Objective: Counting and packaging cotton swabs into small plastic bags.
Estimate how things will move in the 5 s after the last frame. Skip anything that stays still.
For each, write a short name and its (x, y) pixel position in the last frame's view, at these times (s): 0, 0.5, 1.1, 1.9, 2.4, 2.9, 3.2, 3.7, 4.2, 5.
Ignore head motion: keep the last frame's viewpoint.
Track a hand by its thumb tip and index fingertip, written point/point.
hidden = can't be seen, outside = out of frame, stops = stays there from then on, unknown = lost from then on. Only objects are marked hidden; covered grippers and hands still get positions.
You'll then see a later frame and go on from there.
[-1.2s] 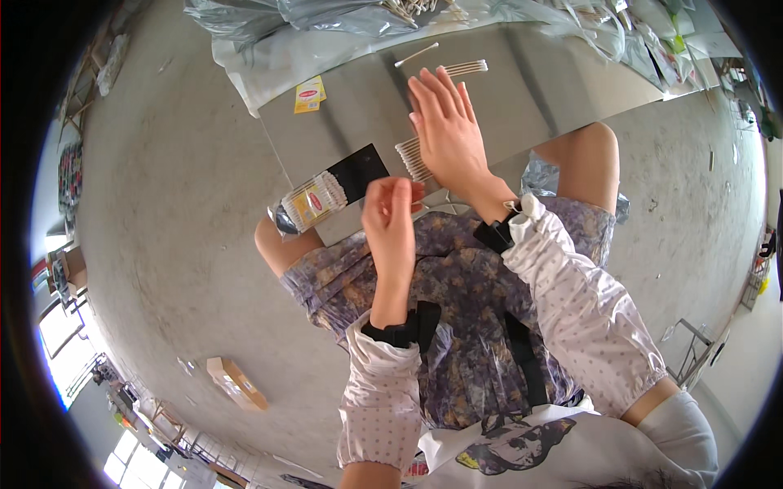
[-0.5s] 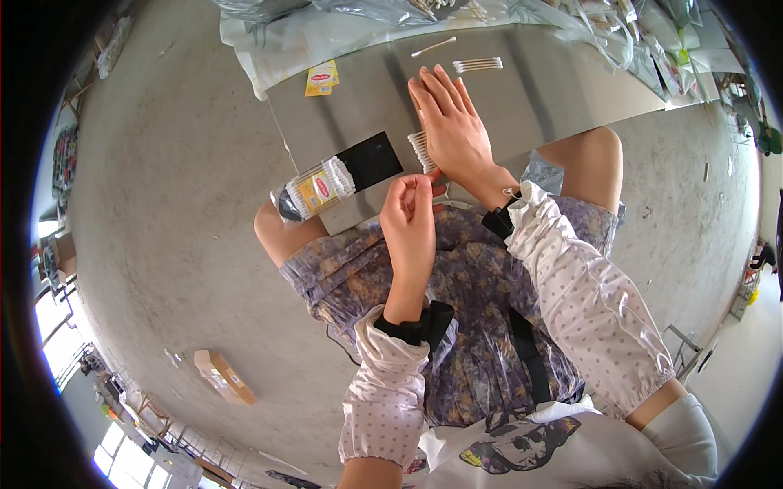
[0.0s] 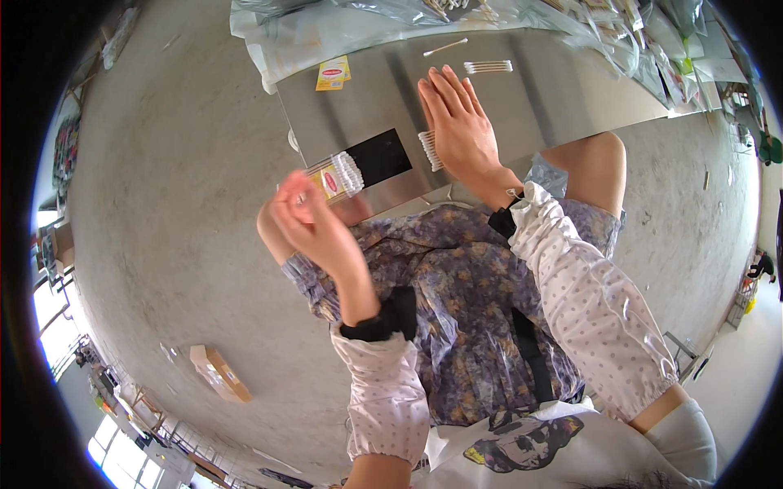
clear swab bag with yellow label: (332, 181) (335, 180) (341, 180) (339, 179) (326, 187) (327, 183) (306, 206) (423, 192) (454, 146) (455, 152)
row of cotton swabs: (431, 149) (378, 159) (372, 163) (363, 170) hidden hidden hidden hidden hidden hidden
left hand: (309, 182)/(299, 173) (300, 155)/(310, 170) (307, 153)/(320, 155) (324, 163)/(314, 163) (348, 205)/(337, 163) (342, 176)/(336, 155) (316, 174)/(305, 175) (388, 175)/(381, 162) (436, 134)/(439, 128) (429, 142)/(436, 133)
right hand: (439, 116)/(425, 82) (380, 122)/(364, 90) unknown

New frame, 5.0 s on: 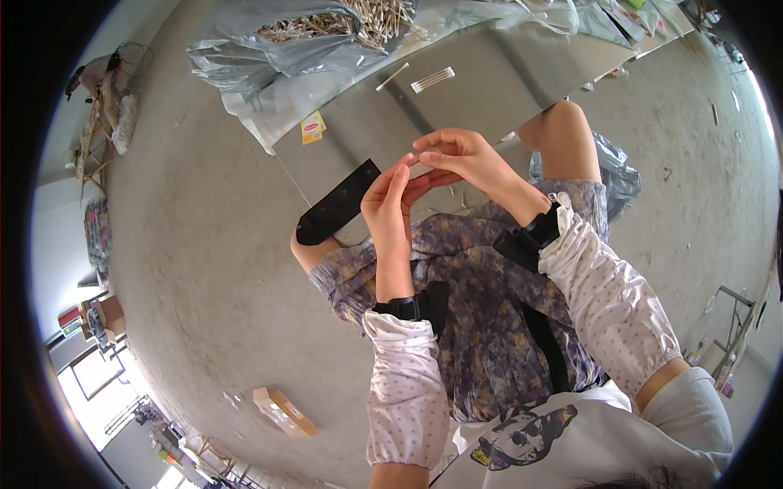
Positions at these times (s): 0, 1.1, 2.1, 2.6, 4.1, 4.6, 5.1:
left hand: (400, 167)/(408, 157) (416, 179)/(409, 162) (411, 171)/(406, 159) (404, 171)/(401, 163) (402, 170)/(396, 160) (405, 169)/(400, 159) (397, 168)/(391, 162)

